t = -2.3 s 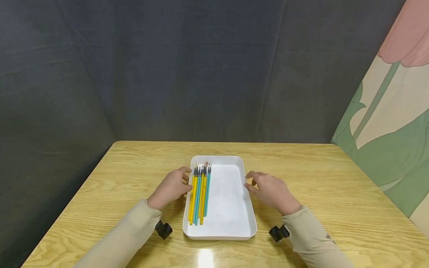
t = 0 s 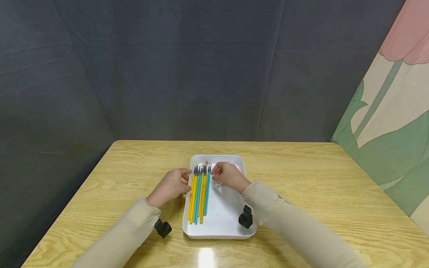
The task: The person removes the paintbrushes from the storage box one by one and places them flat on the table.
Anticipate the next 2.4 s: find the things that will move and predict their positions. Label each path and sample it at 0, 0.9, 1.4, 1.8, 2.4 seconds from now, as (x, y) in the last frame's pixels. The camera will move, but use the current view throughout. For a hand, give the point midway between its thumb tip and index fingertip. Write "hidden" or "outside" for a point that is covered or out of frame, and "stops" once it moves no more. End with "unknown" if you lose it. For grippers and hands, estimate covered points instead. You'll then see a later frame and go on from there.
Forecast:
thin teal paintbrush: (207, 190) (207, 190) (213, 191) (214, 190) (229, 177)
right hand: (217, 178) (214, 186) (216, 186) (216, 184) (232, 167)

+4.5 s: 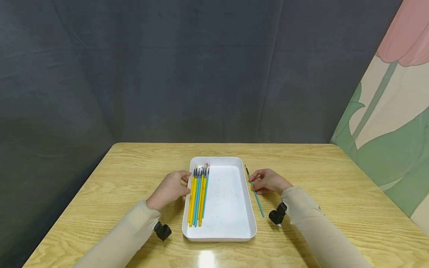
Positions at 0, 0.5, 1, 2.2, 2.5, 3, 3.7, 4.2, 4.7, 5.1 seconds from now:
thin teal paintbrush: (206, 194) (206, 194) (206, 194) (206, 194) (206, 194) (206, 194) (210, 194) (211, 193) (213, 186) (224, 171)
right hand: (255, 185) (255, 184) (258, 177) (212, 183) (212, 185) (212, 185) (212, 187) (213, 185) (215, 176) (227, 160)

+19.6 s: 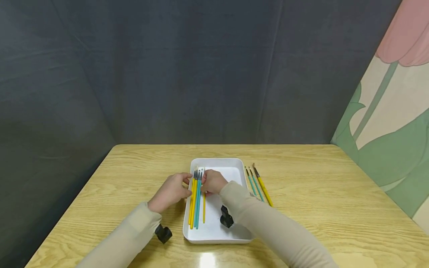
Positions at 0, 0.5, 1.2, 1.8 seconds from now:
thin yellow paintbrush: (204, 196) (206, 196) (210, 191) (237, 181)
right hand: (208, 188) (208, 187) (212, 182) (238, 170)

